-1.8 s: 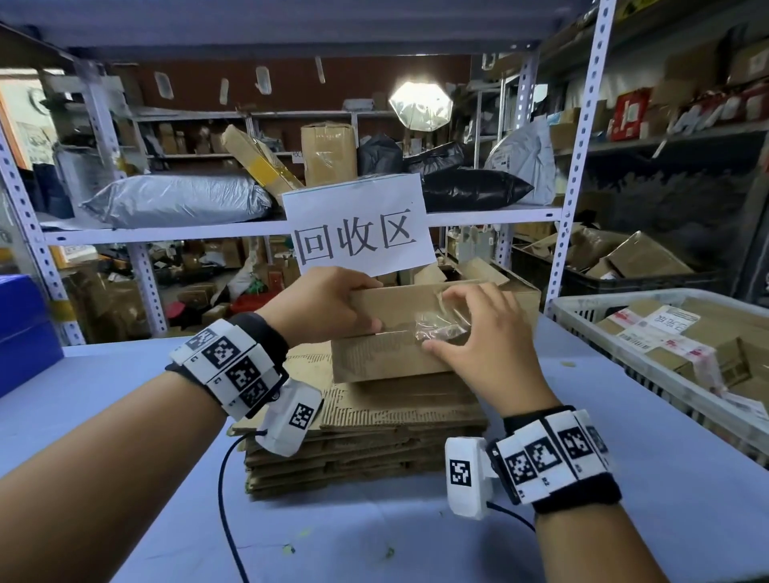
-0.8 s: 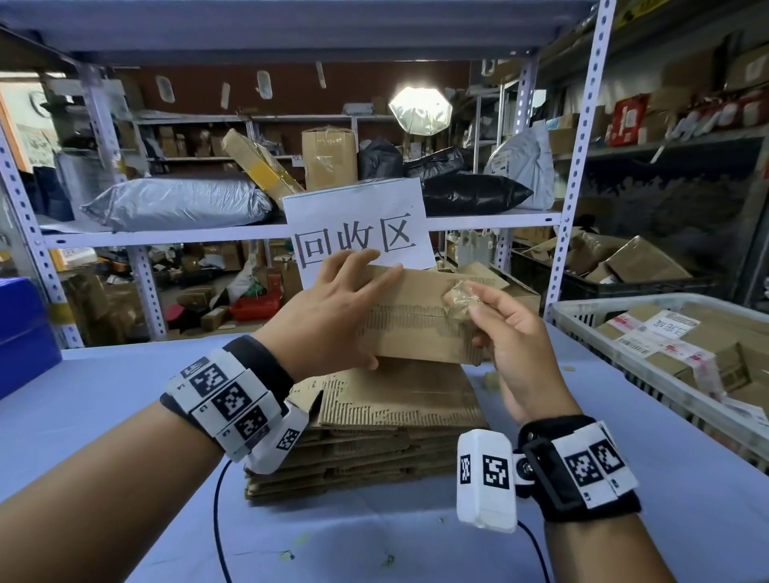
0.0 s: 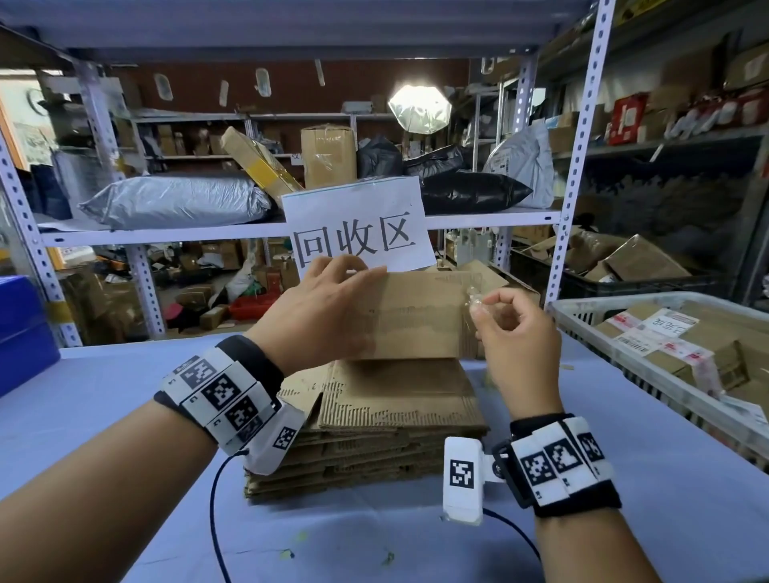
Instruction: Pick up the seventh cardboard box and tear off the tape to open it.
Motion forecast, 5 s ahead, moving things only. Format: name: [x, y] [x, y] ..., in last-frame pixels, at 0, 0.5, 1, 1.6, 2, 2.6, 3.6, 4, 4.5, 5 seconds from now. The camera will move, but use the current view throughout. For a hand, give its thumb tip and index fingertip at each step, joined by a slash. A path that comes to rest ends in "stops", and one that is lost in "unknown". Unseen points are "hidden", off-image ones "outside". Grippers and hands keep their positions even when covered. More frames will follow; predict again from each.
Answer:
small brown cardboard box with white and dark labels: [402, 315] [400, 318] [398, 309] [398, 306] [386, 308] [361, 320] [369, 328] stops
crumpled strip of clear tape: [475, 298] [460, 309] [464, 313] [468, 297] [449, 316] [425, 318] [426, 318] [431, 325] [427, 314] [432, 327]
left hand: [366, 341]/[379, 262] [382, 371]/[391, 262] [372, 358]/[382, 259] [380, 352]/[385, 250] [388, 358]/[392, 246] [359, 377]/[336, 270] [369, 380]/[354, 275] [368, 384]/[351, 275] stops
right hand: [476, 302]/[480, 307] [483, 294]/[489, 292] [482, 303]/[477, 305] [473, 297]/[464, 315] [455, 308]/[453, 301] [431, 304]/[426, 303] [426, 313]/[423, 320] [439, 317]/[455, 311] [415, 318]/[426, 325] [439, 328]/[428, 334]

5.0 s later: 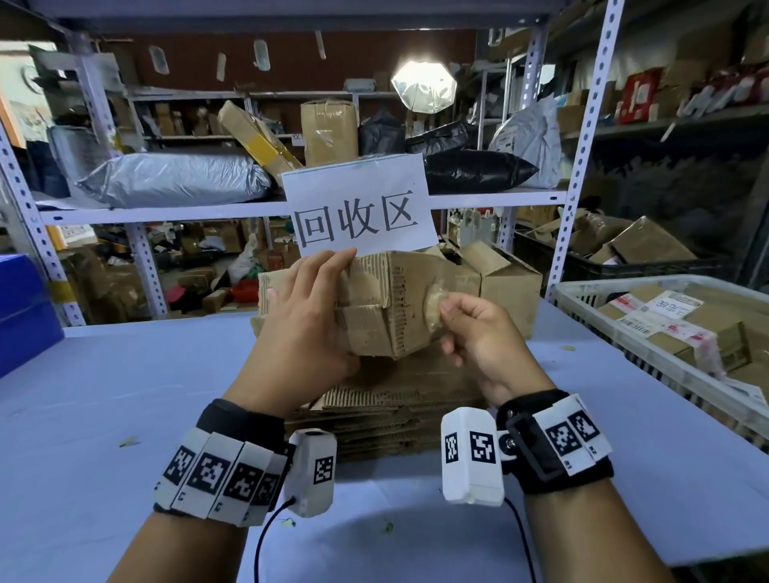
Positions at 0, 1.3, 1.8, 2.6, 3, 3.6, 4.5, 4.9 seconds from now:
small brown cardboard box with white and dark labels: [373, 303] [374, 307] [376, 307] [345, 244] [342, 238] [361, 242] [337, 258] [372, 263]
crumpled strip of clear tape: [434, 305] hidden [506, 338] stops
left hand: [364, 360]/[347, 252] [363, 365]/[345, 252] [360, 364]/[348, 254] [343, 303]/[274, 189] [272, 267]/[277, 240] [292, 234]/[277, 218] [285, 246]/[256, 245] [296, 298]/[296, 230]
right hand: [440, 306]/[430, 311] [495, 314]/[494, 329] [513, 317]/[526, 302] [383, 292]/[395, 178] [382, 266]/[413, 180] [433, 253]/[438, 191] [368, 321]/[387, 200] [406, 272]/[449, 214]

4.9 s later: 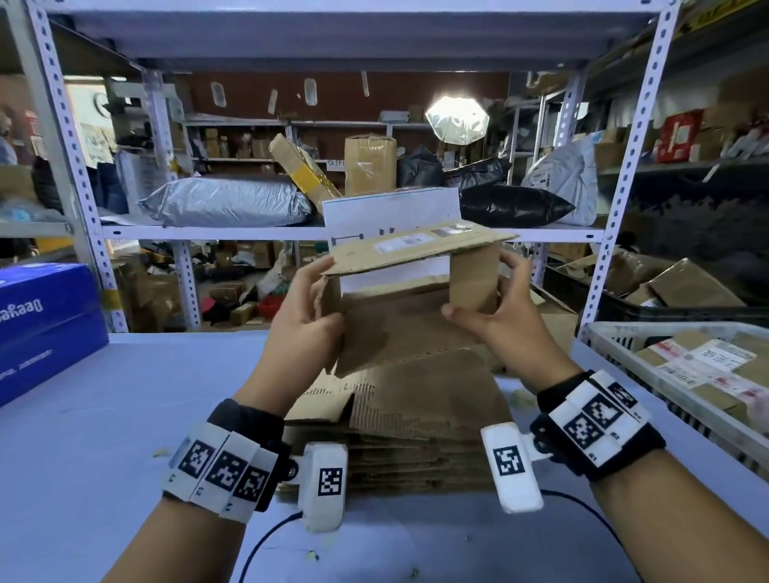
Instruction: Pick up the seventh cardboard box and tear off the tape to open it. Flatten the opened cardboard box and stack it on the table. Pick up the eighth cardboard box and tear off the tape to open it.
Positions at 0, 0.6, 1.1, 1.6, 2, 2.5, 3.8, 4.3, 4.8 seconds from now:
small brown cardboard box with white and dark labels: [408, 295] [426, 302] [404, 316] [404, 384] [391, 382] [386, 375] stops
small brown cardboard box with two white labels: [502, 332] [502, 332] [502, 332] [502, 332] [502, 332] [502, 332] [511, 288] [528, 267] [499, 250]
left hand: [336, 327]/[339, 260] [372, 314]/[353, 262] [349, 350]/[351, 319] [358, 418]/[354, 378] [332, 476]/[343, 373] [352, 386]/[341, 350] [480, 268]/[491, 270] [488, 245]/[490, 252] [440, 211]/[428, 221]
right hand: [444, 307]/[490, 252] [496, 302]/[486, 292] [486, 334]/[470, 325] [453, 398]/[461, 372] [429, 411]/[440, 366] [433, 339]/[436, 336] [538, 269]/[538, 277] [560, 223]/[557, 251] [548, 230]/[551, 260]

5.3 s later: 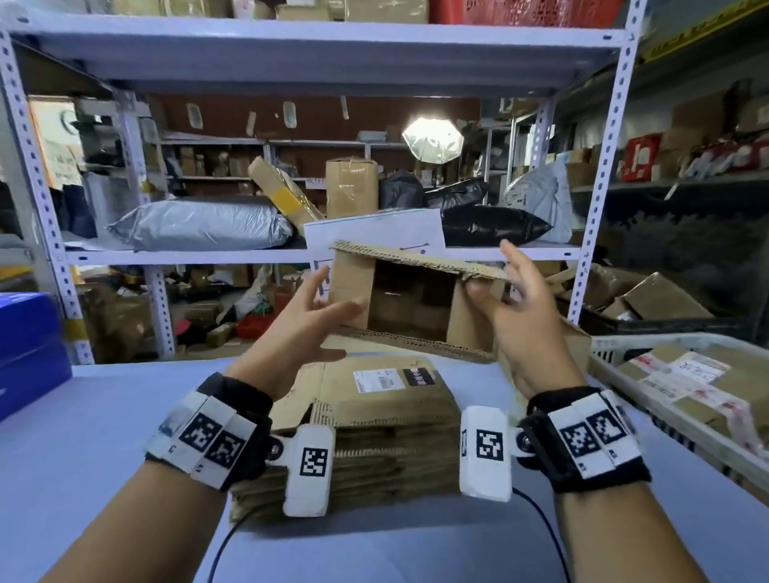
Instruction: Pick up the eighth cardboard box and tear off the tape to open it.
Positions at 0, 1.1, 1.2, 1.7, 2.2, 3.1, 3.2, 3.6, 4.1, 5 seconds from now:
small brown cardboard box with two white labels: [415, 303] [369, 374] [376, 373] [392, 363] [405, 328] [405, 366] [386, 367] [394, 400] [404, 404] [412, 388]
left hand: [368, 302]/[336, 262] [341, 372]/[294, 319] [334, 379]/[309, 314] [313, 375]/[328, 310] [299, 320]/[323, 347] [305, 333]/[303, 319] [309, 333]/[306, 318] [352, 355]/[346, 346] [363, 355]/[358, 341] [368, 348]/[361, 334]
right hand: [471, 281]/[491, 242] [418, 369]/[460, 286] [425, 365]/[468, 285] [477, 343]/[461, 310] [483, 338]/[500, 304] [526, 346]/[531, 331] [522, 333]/[498, 331] [407, 371]/[438, 344] [468, 353]/[461, 367] [436, 339]/[467, 339]

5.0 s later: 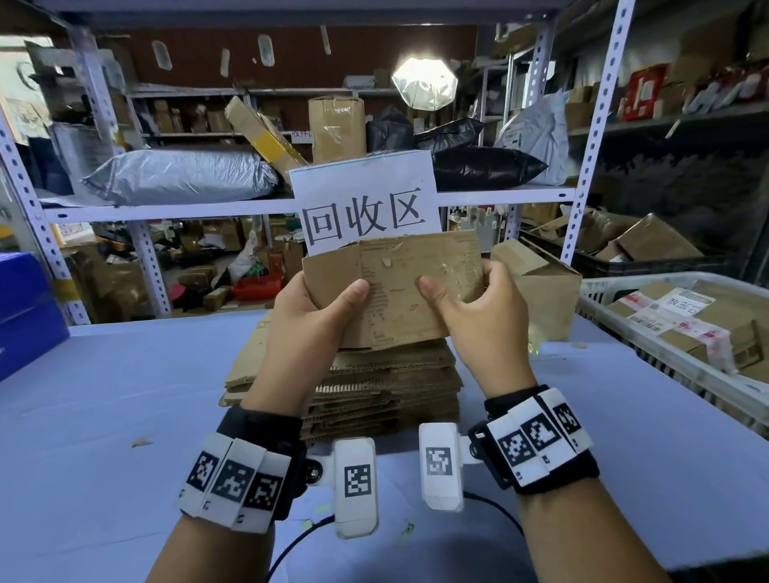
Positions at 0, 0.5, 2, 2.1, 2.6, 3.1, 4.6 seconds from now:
small brown cardboard box with two white labels: [396, 288] [404, 293] [402, 302] [401, 302] [409, 301] [407, 296] [414, 310]
small piece of clear tape: hidden hidden [468, 286] [464, 286] [451, 282] [460, 286] [462, 298]
left hand: [358, 281]/[352, 269] [365, 285]/[356, 271] [432, 362]/[391, 245] [438, 374]/[378, 238] [430, 362]/[399, 246] [425, 362]/[390, 247] [428, 382]/[410, 267]
right hand: [427, 271]/[458, 272] [486, 257]/[478, 293] [502, 259]/[484, 276] [496, 263]/[480, 277] [459, 288]/[476, 265] [455, 289]/[464, 296] [462, 277]/[473, 320]

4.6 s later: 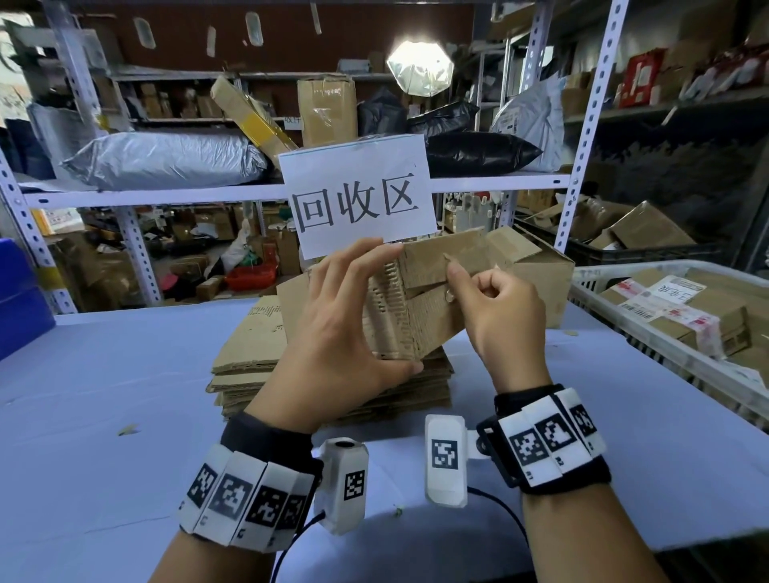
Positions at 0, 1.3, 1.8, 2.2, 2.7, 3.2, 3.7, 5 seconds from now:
small brown cardboard box with two white labels: [402, 295] [397, 290] [397, 289] [393, 285] [396, 295] [401, 289] [401, 290] [379, 282]
small piece of clear tape: [452, 282] [467, 283] [466, 277] [457, 277] [461, 289] [483, 275] [478, 278] [474, 260]
left hand: [417, 367]/[399, 250] [413, 365]/[383, 247] [411, 363]/[380, 247] [408, 356]/[372, 242] [386, 360]/[389, 245] [376, 357]/[364, 243] [378, 358]/[361, 242] [336, 342]/[315, 227]
right hand: [452, 262]/[464, 305] [476, 265]/[465, 294] [472, 267]/[466, 276] [464, 269]/[457, 257] [440, 290]/[448, 289] [475, 263]/[491, 252] [457, 274]/[484, 275] [464, 262]/[463, 269]

